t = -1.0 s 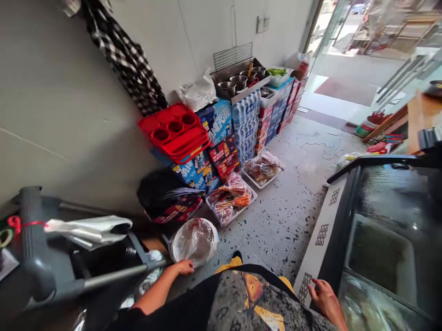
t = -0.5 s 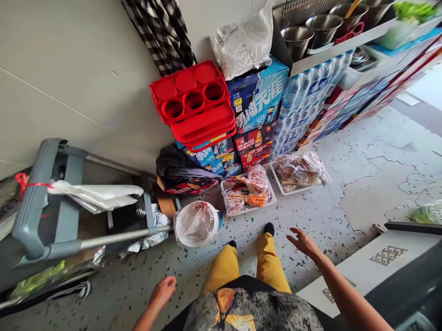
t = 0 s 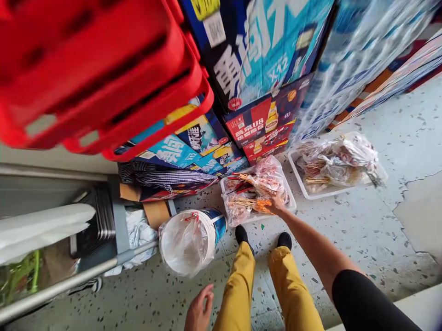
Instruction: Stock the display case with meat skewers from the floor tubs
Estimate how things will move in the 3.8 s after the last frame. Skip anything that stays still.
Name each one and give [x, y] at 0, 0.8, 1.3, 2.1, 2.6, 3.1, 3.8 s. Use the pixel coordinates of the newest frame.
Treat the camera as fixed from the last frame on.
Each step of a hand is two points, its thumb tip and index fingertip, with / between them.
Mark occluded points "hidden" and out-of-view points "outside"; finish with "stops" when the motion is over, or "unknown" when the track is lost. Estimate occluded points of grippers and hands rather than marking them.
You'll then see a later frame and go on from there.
bunch of red meat skewers: [269, 188] [269, 193] [271, 200] outside hidden hidden hidden
clear plastic bag: [272, 187] [273, 192] [274, 196] outside hidden hidden hidden
left hand: [213, 293]/[216, 289] [225, 245]/[226, 245] [264, 203]/[265, 214] unknown
right hand: [266, 205]/[266, 197] [253, 194]/[253, 197] [264, 211]/[261, 209] unknown

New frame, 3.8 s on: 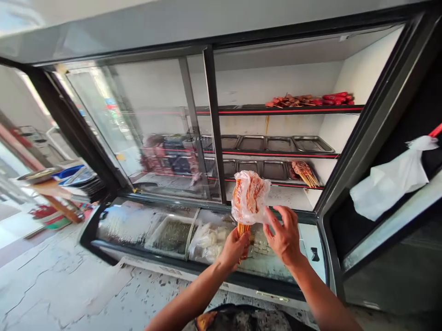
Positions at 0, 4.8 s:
bunch of red meat skewers: [247, 202] [252, 190]
left hand: [253, 227]/[245, 235] [232, 185]/[232, 188]
right hand: [268, 221]/[263, 211] [258, 204]/[264, 216]

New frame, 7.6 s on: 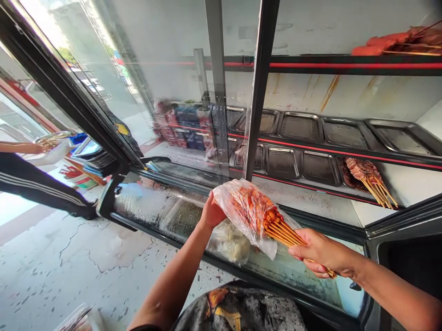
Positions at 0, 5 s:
left hand: [215, 190]/[230, 189] outside

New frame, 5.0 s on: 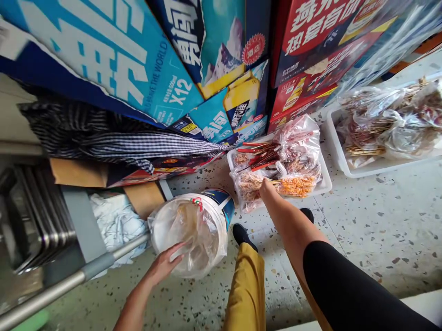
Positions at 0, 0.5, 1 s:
left hand: [179, 256]/[182, 245] [242, 280]/[246, 260] unknown

